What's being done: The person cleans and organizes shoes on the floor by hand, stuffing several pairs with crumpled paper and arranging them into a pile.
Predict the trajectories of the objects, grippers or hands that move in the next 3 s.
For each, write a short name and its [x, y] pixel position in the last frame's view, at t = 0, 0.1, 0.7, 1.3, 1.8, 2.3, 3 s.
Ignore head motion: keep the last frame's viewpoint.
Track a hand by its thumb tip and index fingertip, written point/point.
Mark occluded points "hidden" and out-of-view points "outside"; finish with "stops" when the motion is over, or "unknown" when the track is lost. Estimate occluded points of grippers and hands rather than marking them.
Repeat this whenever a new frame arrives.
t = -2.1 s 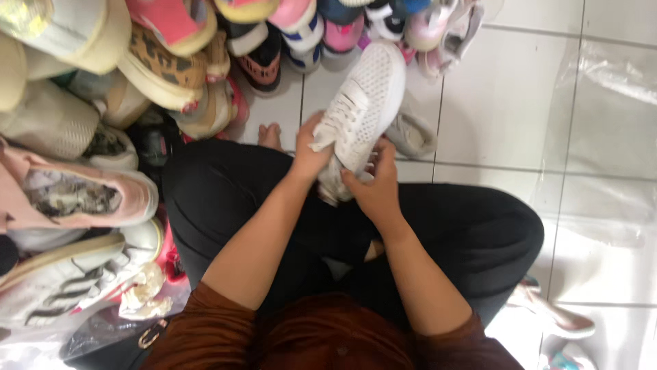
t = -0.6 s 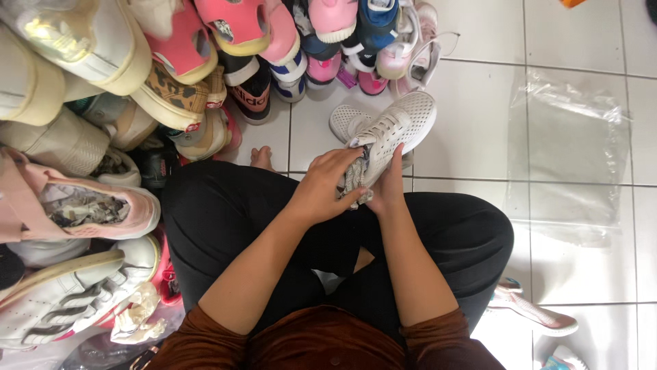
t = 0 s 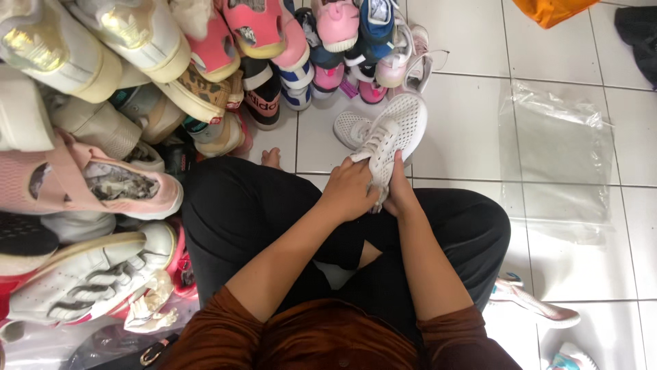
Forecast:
white perforated sneaker: [390, 144] [393, 144] [400, 132] [372, 125] [360, 134] [373, 125] [357, 146]
crumpled newspaper wad: [377, 193] [377, 194] [376, 179] [352, 170] [346, 172] hidden hidden
left hand: [374, 189]/[376, 164] [371, 186]/[378, 163] [374, 188]/[378, 160] [347, 162]/[347, 156] [349, 176]/[348, 161] [360, 166]/[361, 147] [352, 189]/[341, 147]
right hand: [397, 138]/[372, 152] [404, 138]/[371, 148] [405, 133]/[369, 135] [391, 121]/[352, 130] [368, 129]/[348, 143] [380, 128]/[361, 136] [359, 137]/[365, 148]

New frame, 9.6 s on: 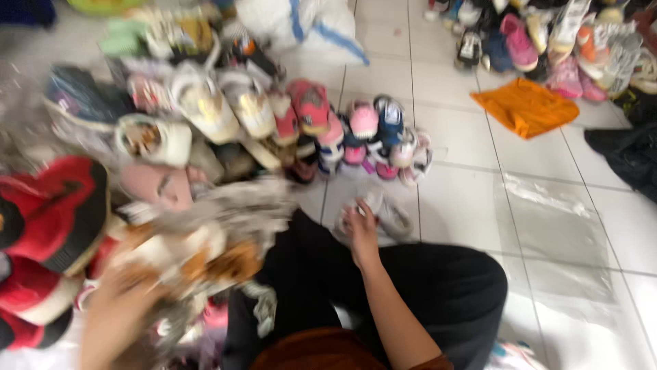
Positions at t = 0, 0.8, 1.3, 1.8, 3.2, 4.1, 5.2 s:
white perforated sneaker: [356, 216] [357, 210] [357, 210] [357, 210] [360, 214] [329, 209] [329, 209]
white perforated sneaker: [391, 218] [391, 218] [391, 218] [391, 218] [391, 218] [400, 190] [392, 170]
crumpled white paper wad: hidden [410, 200] [443, 196] [439, 204] [419, 212] [431, 190] [430, 182]
brown and white crumpled paper bunch: [205, 252] [301, 243] hidden hidden hidden hidden hidden
small red and white glue bottle: hidden hidden [373, 214] [373, 214] [373, 214] hidden [354, 176]
left hand: [169, 290]/[146, 237] [297, 244]/[296, 221] unknown
right hand: [354, 210]/[357, 199] [411, 202]/[409, 189] [436, 197]/[449, 191] [429, 203]/[440, 196] [420, 213]/[428, 208] [421, 201]/[436, 190] [414, 189]/[434, 181]

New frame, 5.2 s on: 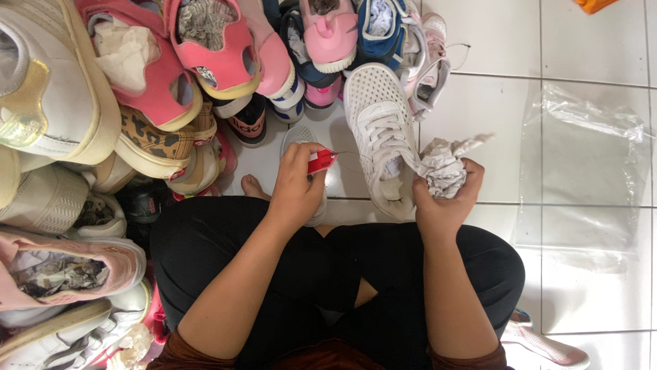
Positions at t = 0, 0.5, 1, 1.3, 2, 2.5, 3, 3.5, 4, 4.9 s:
white perforated sneaker: [382, 139] [396, 139] [386, 141] [373, 150] [355, 186] [347, 178] [339, 164] [339, 168] [344, 168] [343, 157]
crumpled white paper wad: [443, 166] [460, 161] [457, 168] [434, 175] [387, 165] [370, 202] [357, 180] [360, 185] [363, 195] [362, 185]
small red and white glue bottle: [320, 161] [329, 168] [322, 168] [339, 181] hidden hidden hidden hidden hidden hidden
left hand: [322, 166]/[325, 152] [328, 174]/[337, 158] [325, 167]/[336, 154] [351, 181]/[354, 170] [348, 171]/[344, 169] [345, 172]/[344, 175] [343, 175]/[342, 180] [342, 179]/[342, 181] [343, 181]/[342, 182] [348, 175]/[346, 176]
right hand: [416, 176]/[450, 166] [424, 178]/[460, 153] [425, 183]/[462, 163] [412, 189]/[443, 172] [379, 184]/[397, 162] [373, 207]/[376, 190] [361, 187]/[370, 181] [354, 190]/[369, 180] [363, 194]/[369, 189] [376, 192]/[378, 183]

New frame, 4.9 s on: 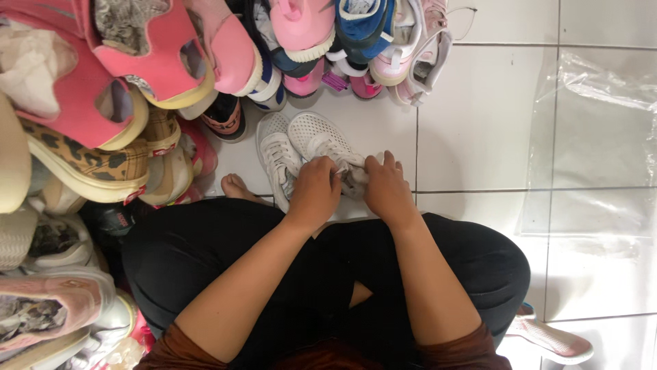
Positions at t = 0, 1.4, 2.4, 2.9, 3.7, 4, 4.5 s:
white perforated sneaker: [331, 152] [342, 198] [348, 191] [330, 199] [339, 195] [366, 187] [381, 171]
crumpled white paper wad: [354, 178] [317, 247] [334, 266] [322, 259] hidden hidden [364, 211]
left hand: [336, 172]/[334, 172] [300, 241]/[286, 234] [343, 258]/[314, 184] [323, 233]/[303, 188] [336, 237]/[316, 182] [343, 251]/[313, 184] [333, 238]/[336, 217]
right hand: [369, 186]/[371, 176] [372, 189]/[336, 172] [391, 195]/[342, 175] [365, 210]/[336, 189] [377, 207]/[348, 184] [402, 189]/[370, 169] [424, 169]/[370, 154]

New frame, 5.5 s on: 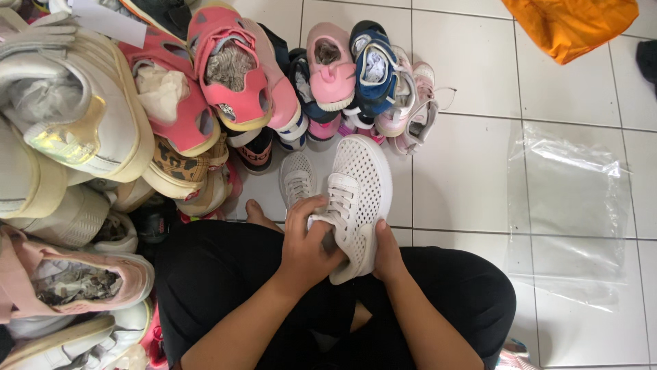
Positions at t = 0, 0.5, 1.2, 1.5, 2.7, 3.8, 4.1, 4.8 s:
white perforated sneaker: [298, 187] [298, 187] [298, 187] [298, 187] [330, 214] [351, 170] [354, 171] [340, 187]
white perforated sneaker: [356, 206] [367, 192] [345, 184] [348, 199] [374, 210] [377, 157] stops
crumpled newspaper wad: hidden hidden hidden hidden [327, 228] [347, 209] [345, 209] hidden
crumpled white paper wad: [357, 231] [349, 235] [337, 225] [343, 225] [368, 227] hidden hidden hidden
left hand: [354, 236]/[332, 232] [347, 230]/[346, 217] [337, 204]/[337, 181] [345, 216]/[348, 203] [312, 227]/[287, 187] [340, 203]/[328, 189] [332, 198]/[335, 200] [348, 206]/[353, 205]
right hand: [381, 216]/[355, 208] [396, 197]/[364, 194] [374, 185]/[353, 183] [371, 191]/[349, 193] [377, 204]/[392, 185] [362, 205]/[385, 170] [360, 203]/[367, 174] [354, 208]/[352, 185]

